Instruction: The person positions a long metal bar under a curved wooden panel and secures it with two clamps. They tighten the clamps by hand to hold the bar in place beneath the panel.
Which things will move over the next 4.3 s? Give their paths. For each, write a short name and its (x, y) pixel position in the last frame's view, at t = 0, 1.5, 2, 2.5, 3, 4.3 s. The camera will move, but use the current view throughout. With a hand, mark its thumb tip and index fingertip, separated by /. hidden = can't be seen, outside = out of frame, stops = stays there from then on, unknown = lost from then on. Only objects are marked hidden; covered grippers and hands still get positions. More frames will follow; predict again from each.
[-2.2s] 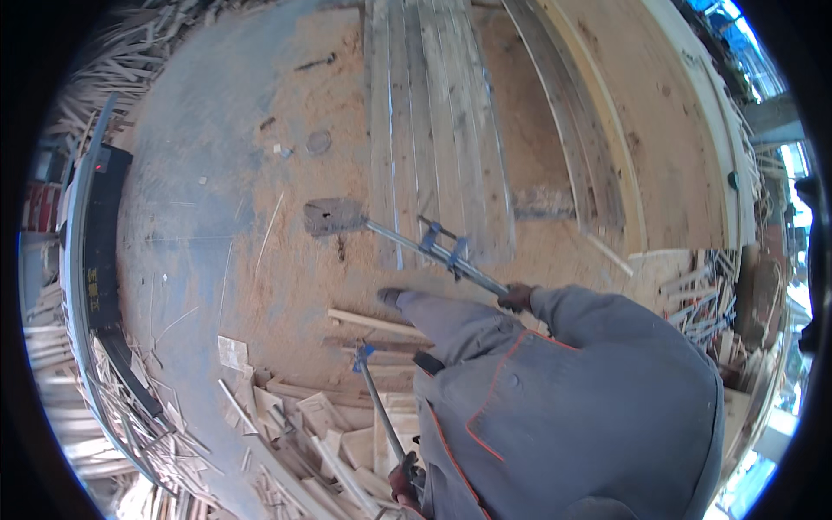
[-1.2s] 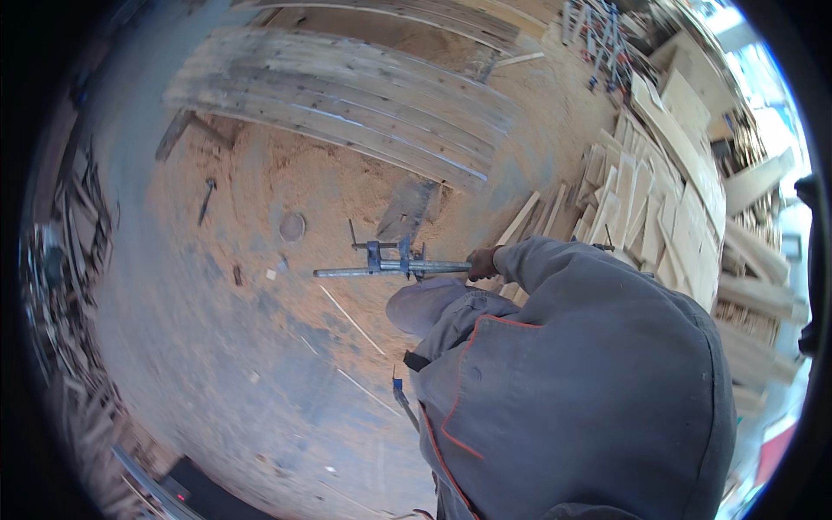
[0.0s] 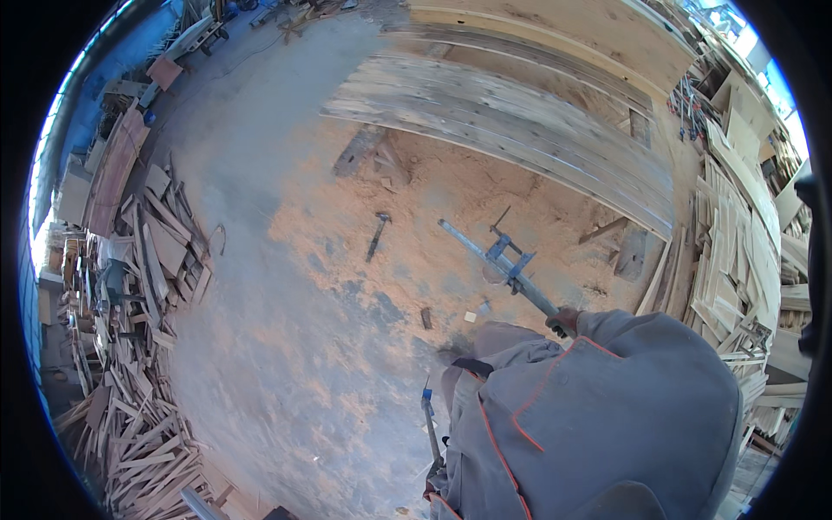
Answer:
pair of pipe clamps with blue jaws: (533, 295) (348, 240) (334, 235) (331, 173) (331, 166) (326, 152)
single pipe clamp with blue jaws: (433, 438) (230, 259) (225, 192) (250, 106) (286, 63) (306, 48)
left hand: (439, 443)/(445, 449) (221, 273)/(221, 279) (220, 199)/(218, 203) (240, 112)/(237, 112) (282, 66)/(278, 64) (301, 47)/(301, 45)
right hand: (547, 324)/(549, 323) (333, 265)/(345, 273) (307, 260)/(313, 267) (302, 189)/(306, 193) (298, 178)/(302, 182) (288, 154)/(293, 156)

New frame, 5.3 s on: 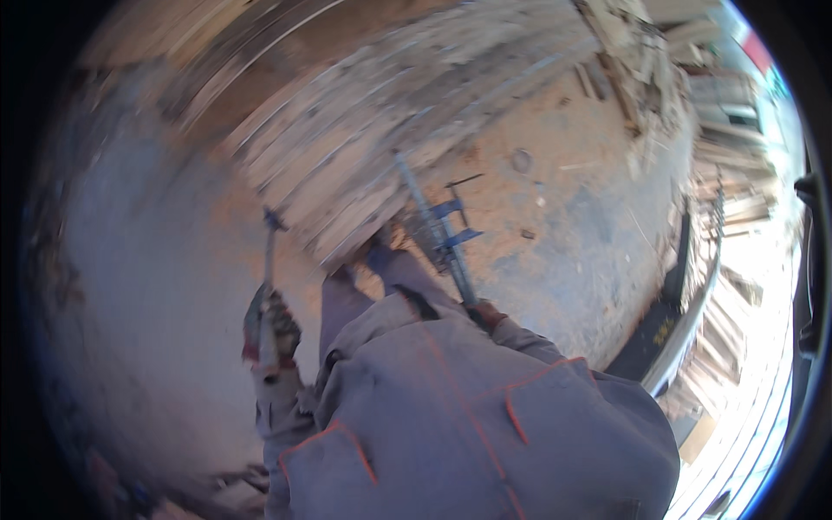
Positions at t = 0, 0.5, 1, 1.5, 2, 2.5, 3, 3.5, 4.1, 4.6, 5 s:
single pipe clamp with blue jaws: (268, 273) (279, 296) (287, 293) (283, 288) (287, 304) (306, 304) (293, 304) (288, 293) (289, 286) (276, 285) (297, 306)
left hand: (262, 288)/(265, 302) (287, 294)/(290, 300) (292, 301)/(298, 308) (289, 294)/(295, 300) (293, 310)/(296, 317) (308, 307)/(313, 314) (302, 300)/(305, 307) (290, 294)/(294, 301) (295, 287)/(299, 293) (284, 292)/(288, 300) (304, 308)/(308, 316)
right hand: (460, 310)/(459, 310) (465, 297)/(464, 296) (466, 300)/(465, 297) (465, 298)/(465, 296) (466, 300)/(464, 299) (470, 301)/(467, 298) (469, 293)/(467, 293) (468, 298)/(466, 296) (466, 301)/(462, 300) (466, 306)/(462, 300) (466, 308)/(460, 302)

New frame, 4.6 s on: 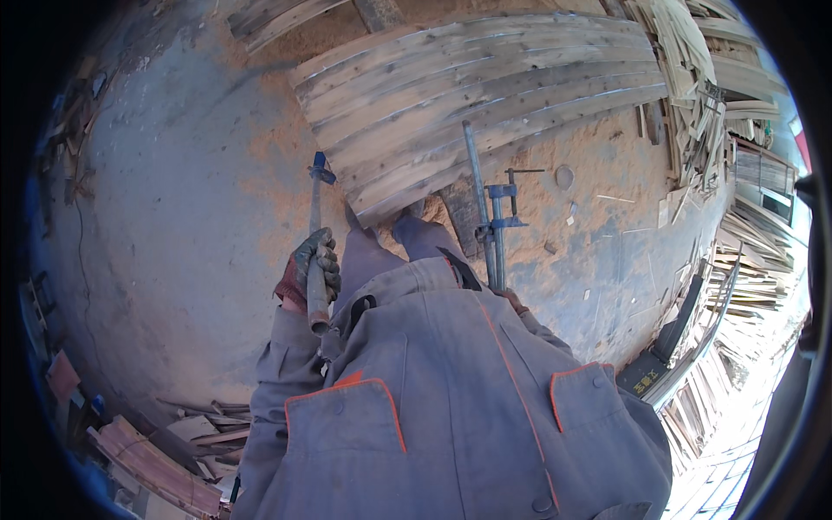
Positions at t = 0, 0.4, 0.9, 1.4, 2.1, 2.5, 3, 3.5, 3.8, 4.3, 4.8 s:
pair of pipe clamps with blue jaws: (495, 256) (494, 256) (498, 257) (488, 276) (494, 278) (503, 273) (504, 273) (504, 272) (501, 276) (496, 282) (502, 309)
single pipe clamp with blue jaws: (316, 221) (332, 249) (347, 260) (345, 280) (336, 274) (306, 230) (310, 196) (303, 203) (305, 204) (304, 216) (324, 296)
left hand: (323, 230)/(325, 240) (338, 253)/(341, 263) (346, 267)/(352, 277) (357, 282)/(360, 289) (340, 272)/(343, 283) (311, 227)/(314, 237) (314, 175)/(317, 185) (308, 187)/(312, 200) (314, 186)/(315, 197) (300, 217)/(305, 227) (319, 292)/(321, 305)
right hand: (486, 298)/(483, 291) (488, 299)/(483, 292) (495, 295)/(492, 294) (486, 309)/(488, 308) (480, 319)/(478, 309) (482, 311)/(478, 304) unknown

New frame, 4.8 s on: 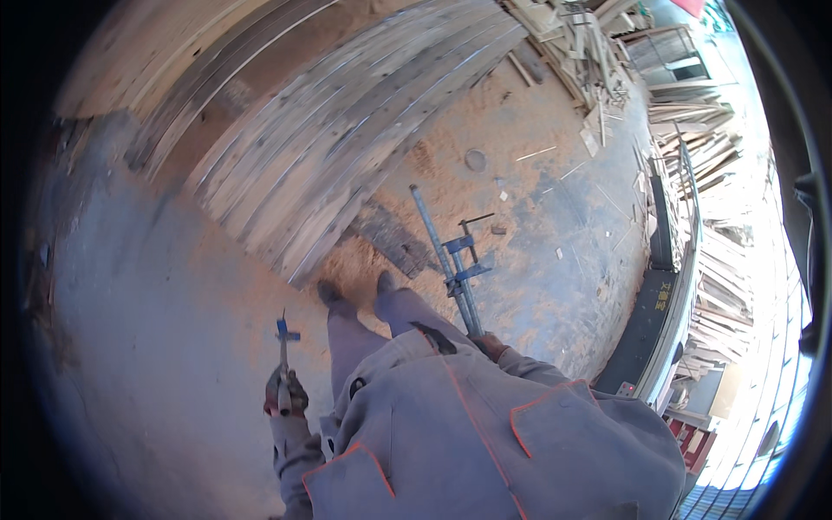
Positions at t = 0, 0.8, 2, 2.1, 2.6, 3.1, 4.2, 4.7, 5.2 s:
pair of pipe clamps with blue jaws: (467, 304) (524, 318) (562, 193) (560, 176) (543, 99) (481, 41) (485, 31) stops
single pipe clamp with blue jaws: (283, 365) (397, 369) (514, 216) (512, 199) (493, 153) (502, 129) (516, 134) (535, 186) (532, 160)
left hand: (279, 364)/(284, 374) (398, 380)/(402, 389) (524, 237)/(524, 242) (523, 224)/(522, 228) (508, 165)/(505, 171) (533, 136)/(534, 142) (574, 143)/(571, 156) (592, 243)/(586, 243) (550, 149)/(540, 152)
right hand: (468, 349)/(462, 343) (522, 339)/(523, 343) (562, 206)/(561, 210) (562, 191)/(560, 194) (547, 111)/(548, 114) (487, 50)/(488, 53) (483, 75)/(473, 63) (505, 160)/(499, 155) (534, 139)/(523, 136)

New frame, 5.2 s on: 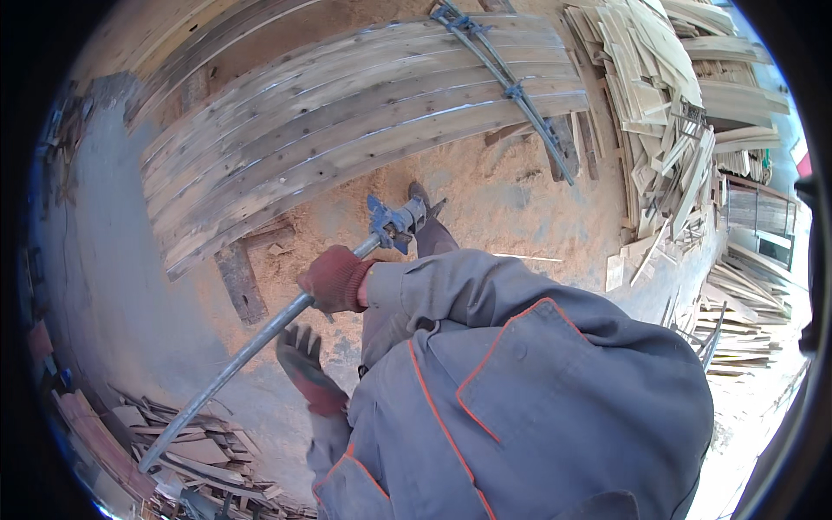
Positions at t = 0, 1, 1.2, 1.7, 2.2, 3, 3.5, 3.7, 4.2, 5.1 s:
single pipe clamp with blue jaws: (266, 334) (175, 275) (172, 286) (149, 376) (229, 309) (259, 148) (248, 105) (274, 91) (315, 82) (328, 92)
left hand: (289, 339)/(297, 328) (347, 292)/(224, 281) (327, 312)/(217, 255) (339, 399)/(169, 355) (104, 297)/(93, 288) (163, 128)/(149, 129) (207, 71)/(203, 60) (231, 32)/(230, 22) (287, 24)/(286, 17) (301, 30)/(303, 26)
right hand: (323, 301)/(316, 289) (343, 289)/(336, 250) (350, 296)/(343, 260) (362, 348)/(351, 304) (437, 313)/(424, 264) (426, 149)/(403, 176) (384, 232)/(383, 183) (384, 256)/(401, 210) (378, 238)/(393, 206) (363, 205)/(384, 186)

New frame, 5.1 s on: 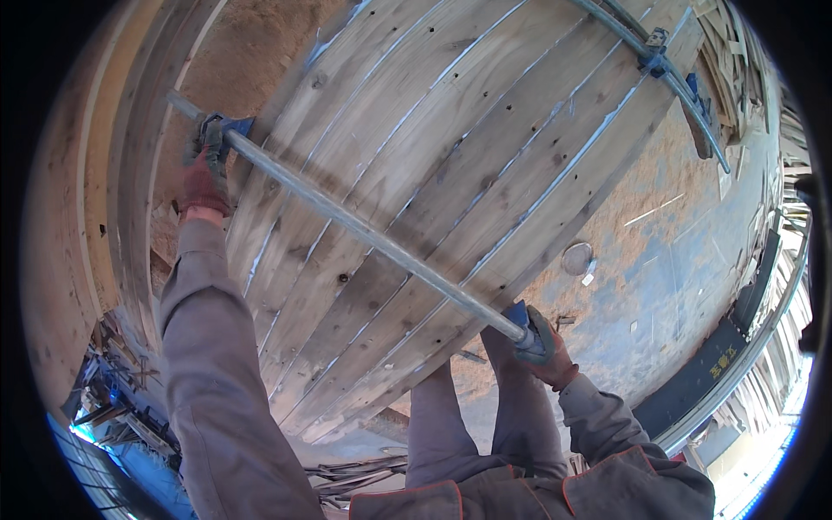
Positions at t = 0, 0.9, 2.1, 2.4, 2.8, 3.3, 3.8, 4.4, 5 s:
single pipe clamp with blue jaws: (351, 224) (352, 224) (362, 240) (349, 220) (339, 214) (339, 212) (340, 215) (339, 247) (380, 251)
left hand: (207, 134)/(205, 121) (208, 130)/(228, 124) (217, 136)/(218, 139) (204, 141)/(201, 147) (213, 138)/(204, 162) (215, 130)/(218, 135) (212, 130)/(225, 121) (202, 134)/(213, 127) (203, 126)/(214, 120)
right hand: (518, 353)/(531, 310) (513, 346)/(536, 302) (495, 336)/(522, 294) (497, 330)/(521, 299) (500, 331)/(524, 295) (498, 332)/(523, 294) (497, 331)/(522, 295) (532, 347)/(561, 312) (537, 326)/(557, 306)

